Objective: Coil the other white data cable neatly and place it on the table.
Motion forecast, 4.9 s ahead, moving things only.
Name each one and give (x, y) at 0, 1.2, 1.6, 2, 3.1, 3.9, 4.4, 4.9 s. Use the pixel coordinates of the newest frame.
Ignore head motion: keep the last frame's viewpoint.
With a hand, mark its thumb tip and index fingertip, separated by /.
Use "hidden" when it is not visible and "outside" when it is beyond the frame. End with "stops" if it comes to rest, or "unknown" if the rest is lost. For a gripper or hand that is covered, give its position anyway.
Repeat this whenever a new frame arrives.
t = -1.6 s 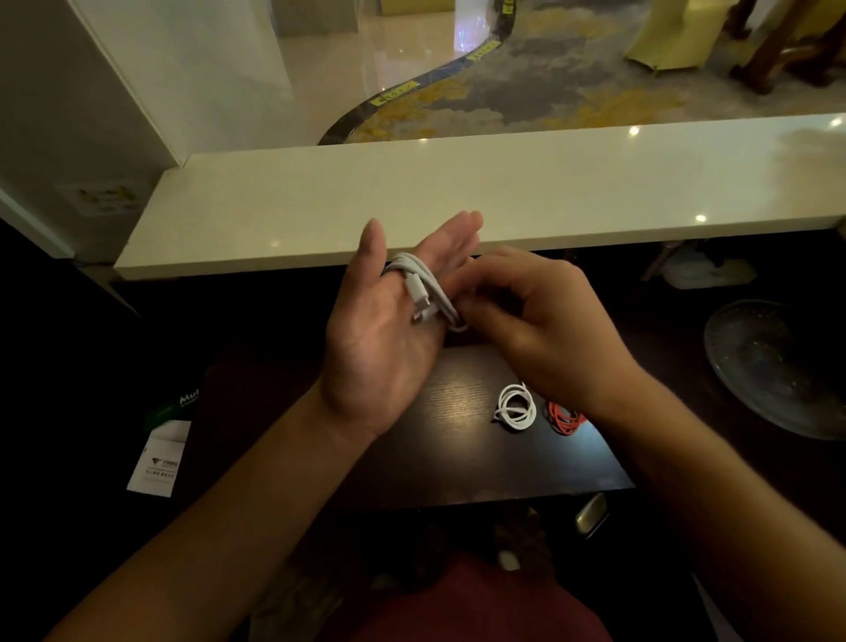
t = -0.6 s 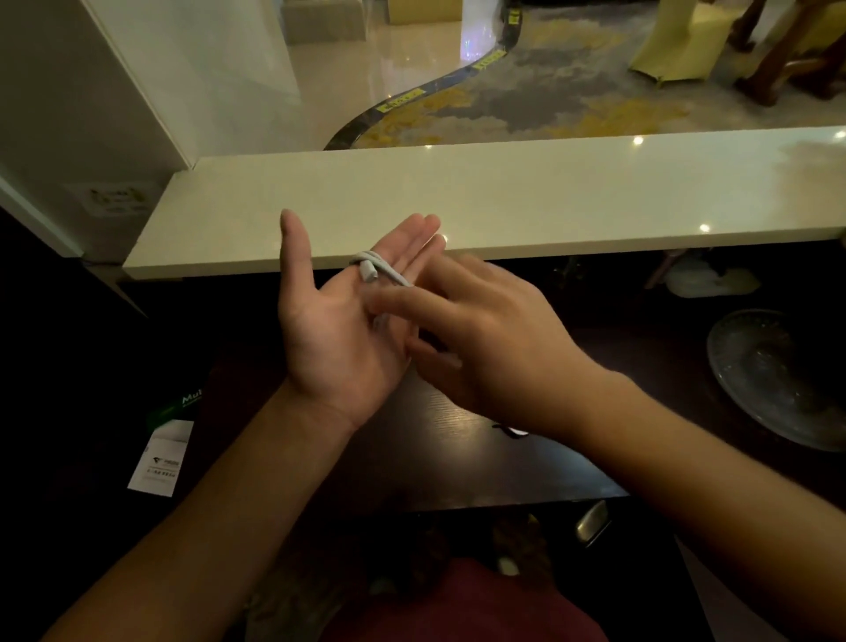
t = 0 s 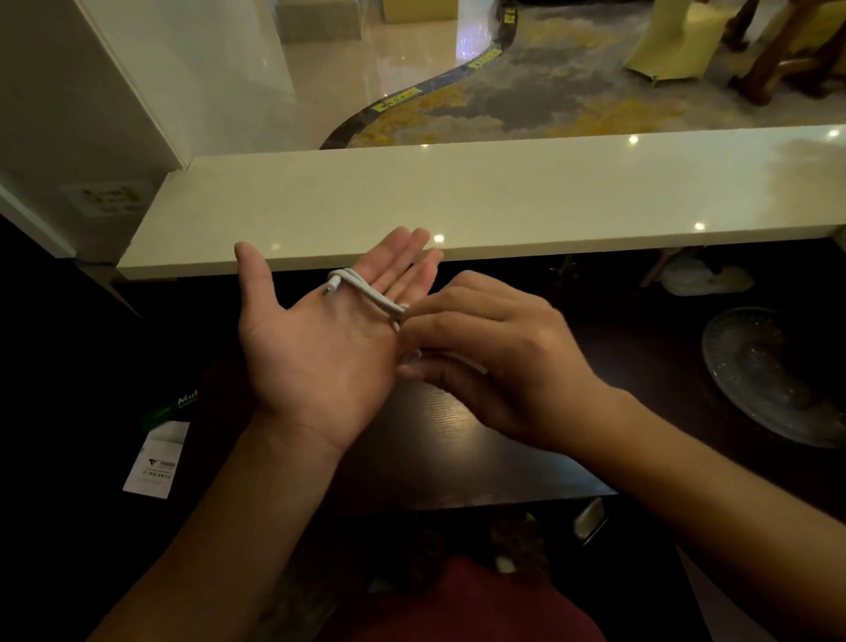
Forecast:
thin grey-white data cable: (375, 297) (434, 381) (420, 369) (417, 366) (435, 382) (419, 362) (448, 367) (436, 395)
left hand: (260, 237)/(409, 243) (423, 291)/(534, 383) (440, 295)/(480, 397) (434, 292)/(461, 381) (406, 281)/(496, 375) (427, 300)/(438, 370) (417, 328)/(448, 350) (416, 378)/(425, 376)
right hand: (404, 349)/(407, 335) (431, 309)/(472, 361) (437, 319)/(444, 362) (438, 330)/(437, 354) (451, 353)/(441, 342) (449, 343)/(443, 354) (458, 342)/(456, 354) (457, 397)/(448, 388)

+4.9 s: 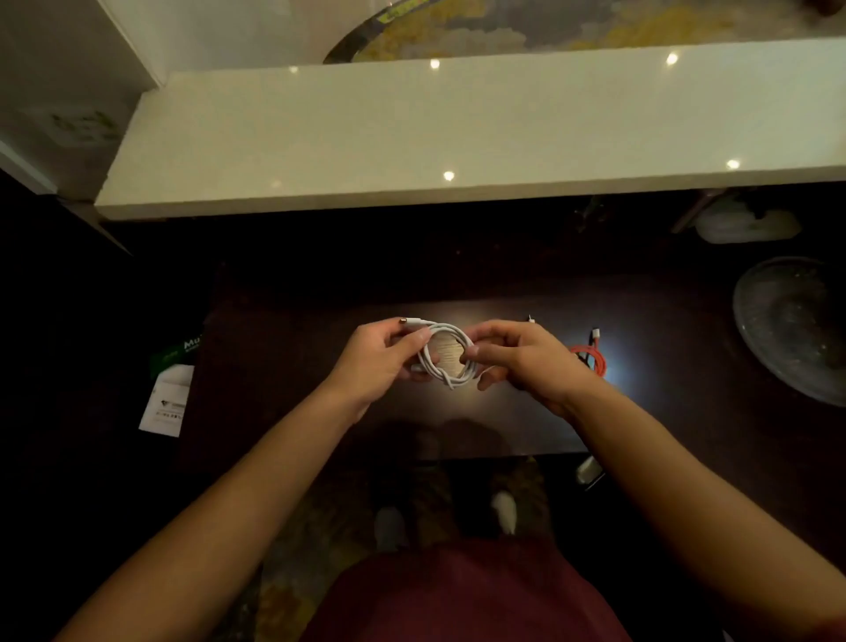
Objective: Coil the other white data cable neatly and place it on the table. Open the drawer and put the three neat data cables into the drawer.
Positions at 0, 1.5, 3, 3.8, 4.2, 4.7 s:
thin grey-white data cable: (447, 352) (448, 380) stops
dark wooden drawer with metal handle: hidden hidden (414, 462) (414, 462) (412, 460) (418, 480)
left hand: (425, 335)/(435, 332) (434, 363)/(429, 359) (337, 458)/(319, 404) (340, 439)/(333, 395) stops
right hand: (469, 355)/(460, 345) (465, 377)/(468, 367) (508, 516)/(541, 464) (426, 483)/(439, 486) (418, 468)/(410, 470) (418, 508)/(413, 506)

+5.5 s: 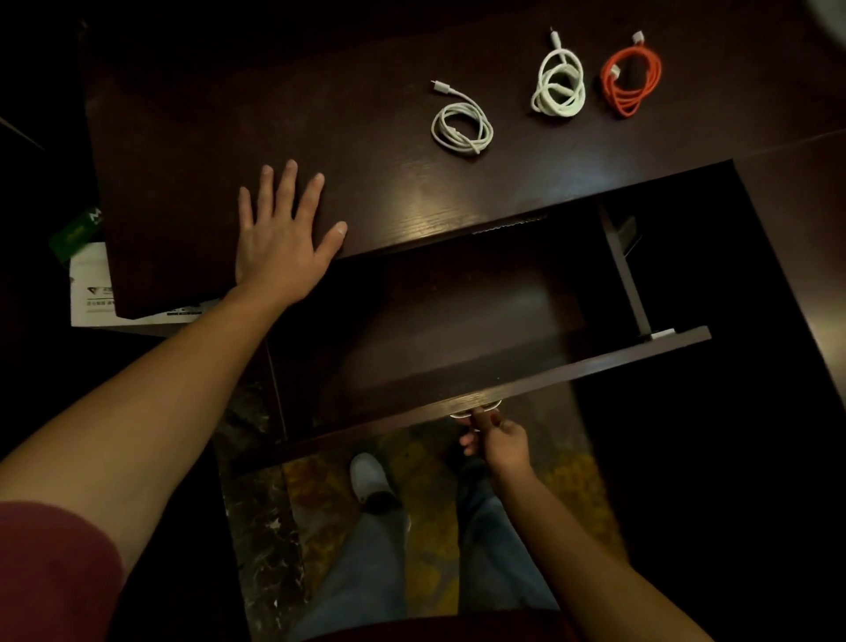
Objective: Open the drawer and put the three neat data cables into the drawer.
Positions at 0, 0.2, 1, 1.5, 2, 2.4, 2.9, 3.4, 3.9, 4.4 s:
thin grey-white data cable: (461, 126) (461, 126) (461, 126) (461, 126) (461, 126) (465, 128) (465, 124) (467, 110) (483, 103) (485, 248)
thick white data cable: (559, 85) (559, 85) (559, 85) (559, 85) (559, 85) (558, 85) (553, 91) (563, 66) (571, 44) (594, 231)
left hand: (339, 224)/(311, 176) (340, 222)/(311, 175) (417, 143)/(376, 81) (447, 111)/(398, 76) (453, 115)/(419, 103) (450, 118)/(432, 121) (446, 114)/(440, 111) (447, 102)/(444, 95) (457, 88)/(458, 78) (452, 235)/(457, 223)
right hand: (479, 413)/(467, 422) (480, 412)/(469, 420) (660, 267)/(657, 245) (586, 92)/(616, 42) (569, 77)/(581, 76) (577, 71)/(585, 78) (565, 73)/(566, 54) (560, 67)/(560, 61) (585, 45)/(571, 50) (610, 227)/(588, 219)

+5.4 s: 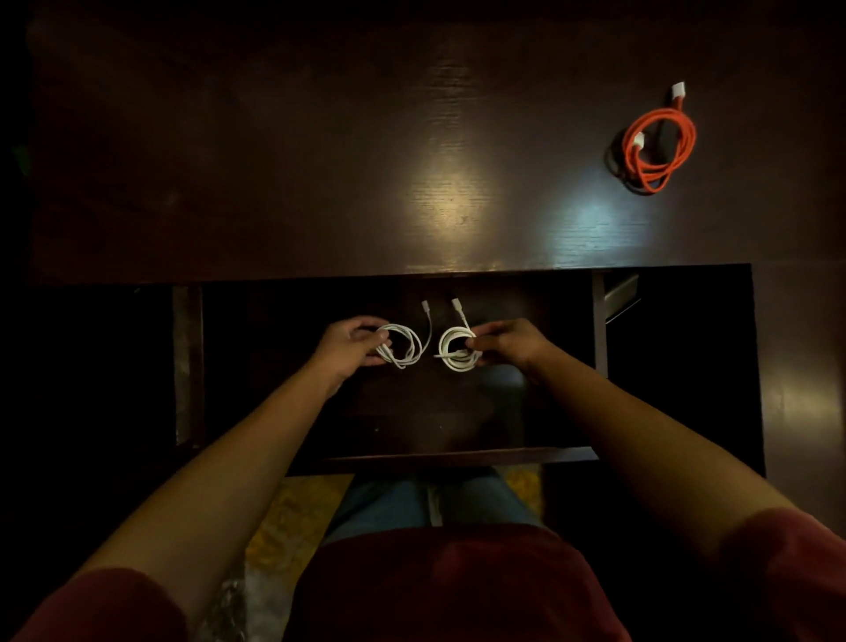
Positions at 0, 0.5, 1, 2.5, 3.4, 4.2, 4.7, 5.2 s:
red data cable: (658, 148) (658, 148) (658, 148) (658, 148) (657, 152) (470, 367) (326, 359) (321, 352)
left hand: (383, 337)/(386, 329) (384, 330)/(389, 322) (389, 317)/(389, 313) (562, 177)/(544, 116) (633, 138)/(624, 132) (443, 345)/(447, 322) (305, 349)/(306, 334) (304, 341)/(308, 330)
right hand: (469, 348)/(470, 339) (464, 354)/(470, 352) (474, 342)/(488, 347) (671, 215)/(721, 168) (680, 143)/(677, 135) (491, 363)/(485, 337) (339, 346)/(338, 338) (337, 339)/(354, 343)

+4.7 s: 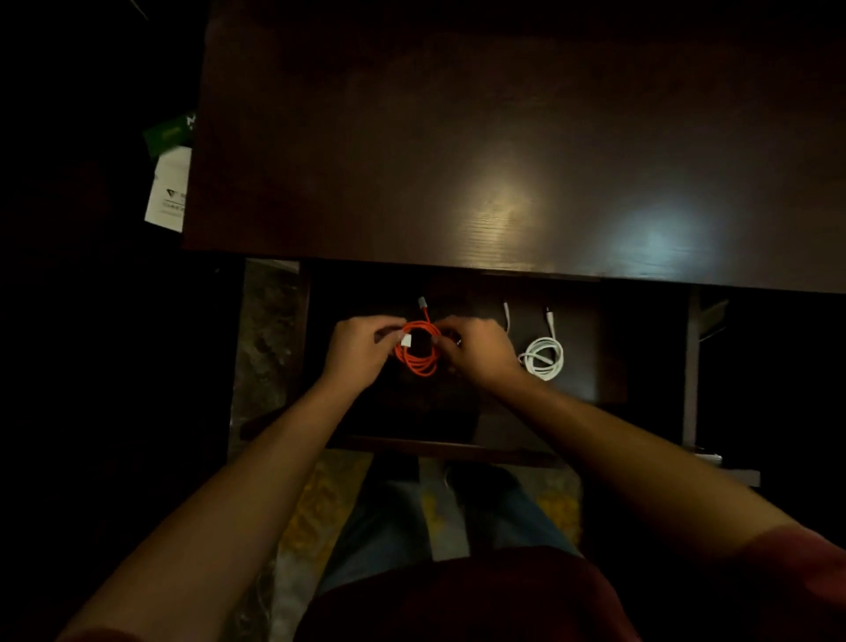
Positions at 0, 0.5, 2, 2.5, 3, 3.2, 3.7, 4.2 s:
left hand: (400, 335)/(401, 322) (390, 330)/(393, 320) (487, 266)/(439, 136) (622, 262)/(602, 116) (552, 256)/(563, 182) (526, 247)/(544, 192) (509, 244)/(531, 199) (507, 243)/(532, 198)
right hand: (433, 336)/(430, 329) (421, 332)/(434, 337) (589, 296)/(642, 175) outside (707, 536)/(783, 536) (615, 524)/(671, 534) (525, 473)/(552, 469) (521, 463)/(556, 459)

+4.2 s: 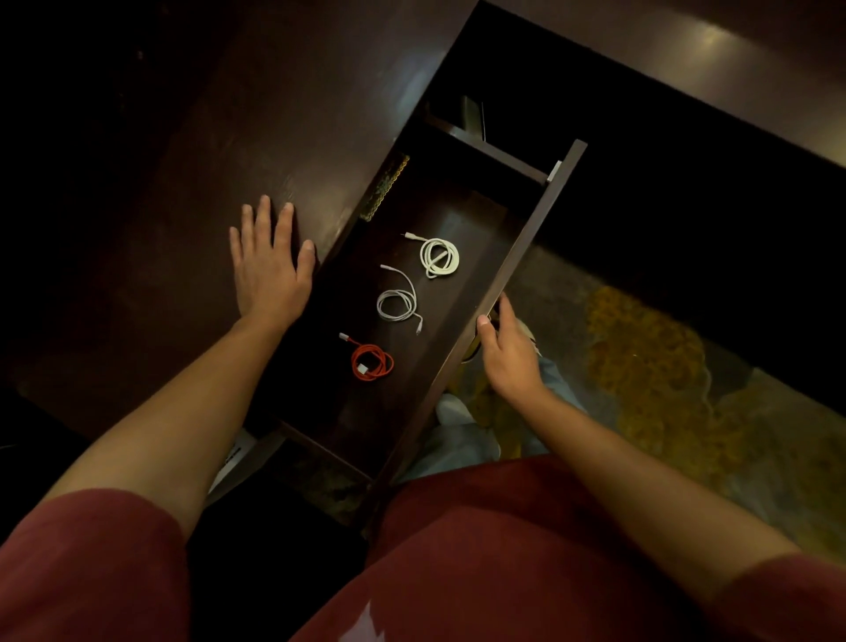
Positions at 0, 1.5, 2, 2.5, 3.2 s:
dark wooden drawer with metal handle: (412, 310) (384, 260) (365, 257) (359, 267) (354, 273)
right hand: (481, 314)/(497, 285) (384, 260)/(409, 246) (368, 241)/(387, 234) (369, 245)/(381, 228) (365, 242)/(373, 224)

